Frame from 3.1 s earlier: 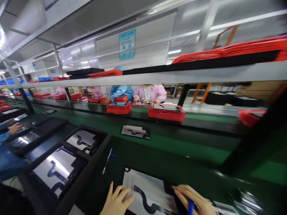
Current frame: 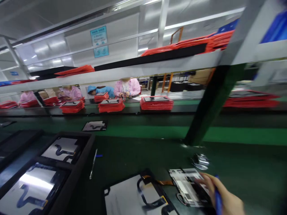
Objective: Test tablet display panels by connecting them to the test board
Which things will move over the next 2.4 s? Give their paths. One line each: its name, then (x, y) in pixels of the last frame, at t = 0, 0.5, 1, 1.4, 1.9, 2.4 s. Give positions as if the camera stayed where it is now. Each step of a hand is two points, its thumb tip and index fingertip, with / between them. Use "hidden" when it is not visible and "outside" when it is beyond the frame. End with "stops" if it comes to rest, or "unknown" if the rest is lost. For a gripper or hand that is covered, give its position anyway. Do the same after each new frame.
blue pen: (218, 197) (195, 187) (194, 182) (169, 181) (163, 181) (163, 181)
right hand: (203, 180)/(198, 175) (185, 176)/(181, 171) (182, 171)/(183, 171) (154, 167)/(158, 157) (153, 175)/(157, 157) (153, 175)/(158, 156)

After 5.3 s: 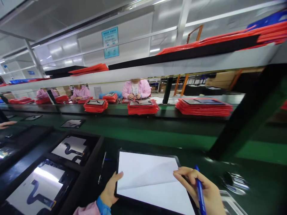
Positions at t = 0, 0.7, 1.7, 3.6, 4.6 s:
tablet display panel: (152, 181) (155, 182) (147, 174) (143, 172) (141, 174)
blue pen: (200, 192) (206, 191) (203, 196) (200, 199) (219, 199)
left hand: (123, 170)/(127, 167) (120, 162)/(131, 164) (115, 163)/(126, 164) (122, 165)/(121, 166) (119, 167)/(119, 165)
right hand: (177, 174)/(194, 186) (187, 170)/(198, 182) (190, 182)/(185, 176) (179, 186)/(193, 187) (214, 194)/(217, 195)

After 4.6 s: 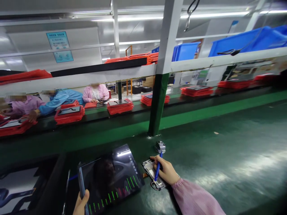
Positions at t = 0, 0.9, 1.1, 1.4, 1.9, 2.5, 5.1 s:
tablet display panel: (110, 179) (110, 199) outside outside outside outside (66, 153)
blue pen: (158, 167) (157, 180) (162, 198) (165, 211) (159, 191) (158, 192) (67, 165)
orange flex cable: (145, 176) (145, 176) (145, 176) (145, 176) (145, 176) (138, 183) hidden
left hand: (86, 186)/(87, 183) (91, 199)/(89, 187) (96, 212)/(92, 206) outside (95, 205)/(101, 193) (129, 195)/(126, 201) outside
right hand: (155, 166)/(156, 165) (145, 171)/(144, 166) (142, 191)/(143, 187) (153, 205)/(153, 207) (143, 183)/(147, 198) (142, 187)/(150, 200) (63, 162)/(61, 160)

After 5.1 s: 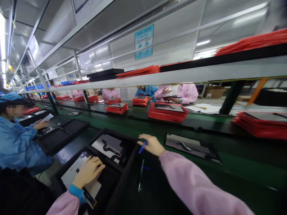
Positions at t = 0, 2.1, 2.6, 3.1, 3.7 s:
tablet display panel: (110, 147) (175, 159) (197, 179) (209, 185) (215, 184)
tablet display panel: (83, 178) hidden hidden hidden outside
blue pen: (143, 147) (198, 185) (218, 211) outside outside
right hand: (140, 142)/(139, 140) (199, 171)/(178, 164) (209, 195)/(199, 187) outside/(226, 208) outside

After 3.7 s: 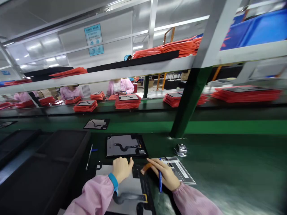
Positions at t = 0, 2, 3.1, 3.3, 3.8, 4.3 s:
tablet display panel: (126, 190) hidden (128, 183) stops
blue pen: (160, 176) (157, 167) (155, 178) (154, 179) (153, 182) (151, 184)
orange flex cable: (146, 168) (139, 167) (140, 170) (139, 172) (145, 168) (152, 165)
right hand: (152, 167)/(146, 159) (154, 161)/(149, 153) (138, 169)/(140, 170) (137, 169)/(140, 172) (136, 171)/(137, 171) (136, 173)/(135, 175)

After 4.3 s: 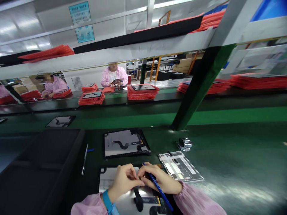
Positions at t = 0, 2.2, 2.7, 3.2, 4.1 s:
tablet display panel: (132, 192) hidden hidden hidden (128, 165)
blue pen: (159, 189) hidden hidden (180, 168) (168, 177)

